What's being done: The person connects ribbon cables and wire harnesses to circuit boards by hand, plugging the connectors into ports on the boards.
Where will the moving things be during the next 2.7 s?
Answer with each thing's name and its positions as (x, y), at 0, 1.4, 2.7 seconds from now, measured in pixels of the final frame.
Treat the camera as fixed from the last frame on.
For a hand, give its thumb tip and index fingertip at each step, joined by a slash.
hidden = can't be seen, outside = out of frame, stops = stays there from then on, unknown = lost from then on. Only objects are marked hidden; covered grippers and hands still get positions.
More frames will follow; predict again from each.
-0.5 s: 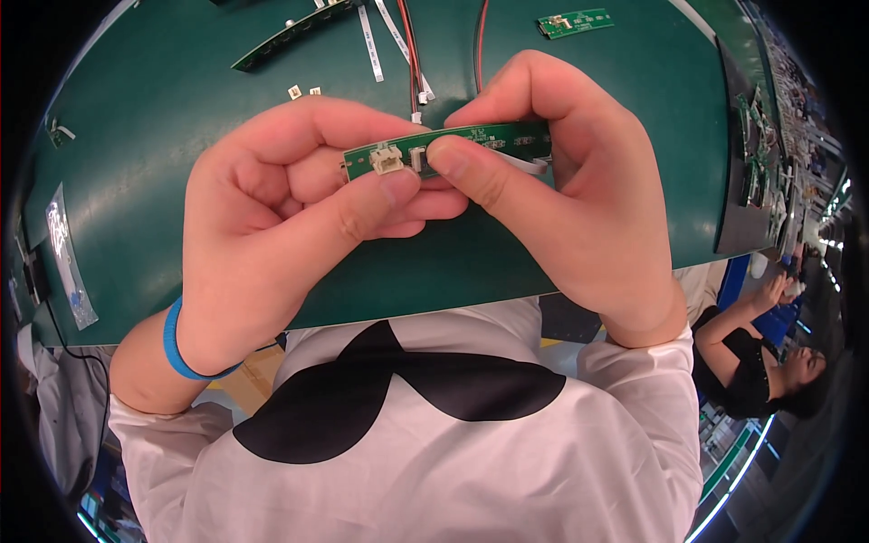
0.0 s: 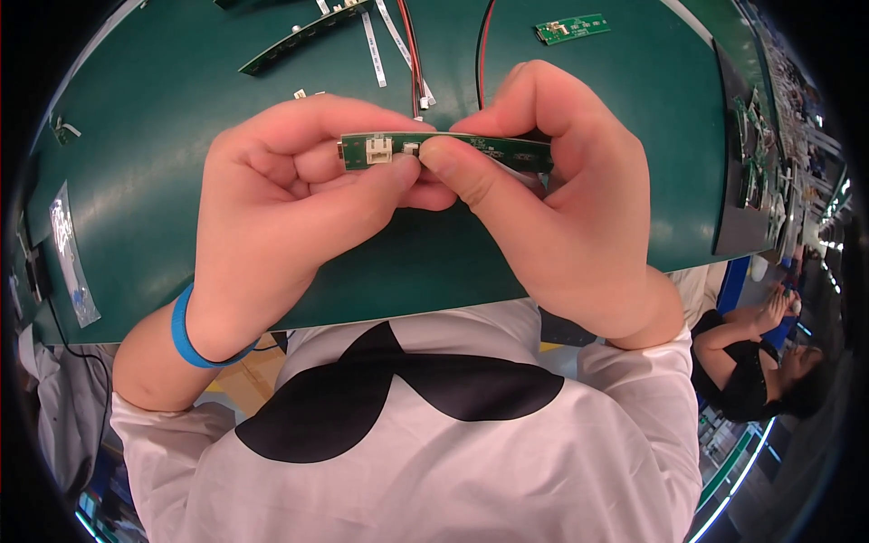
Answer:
small green circuit board with white socket: (434, 151) (345, 191) (199, 226)
white flat ribbon cable: (516, 174) (428, 165) (377, 252)
red and black wire harness with white plug: (479, 65) (459, 72) (589, 33)
left hand: (389, 166)/(416, 128) (359, 259)/(391, 90) (295, 346)/(318, 27)
right hand: (440, 155)/(469, 147) (455, 80)/(480, 82) (482, 29)/outside

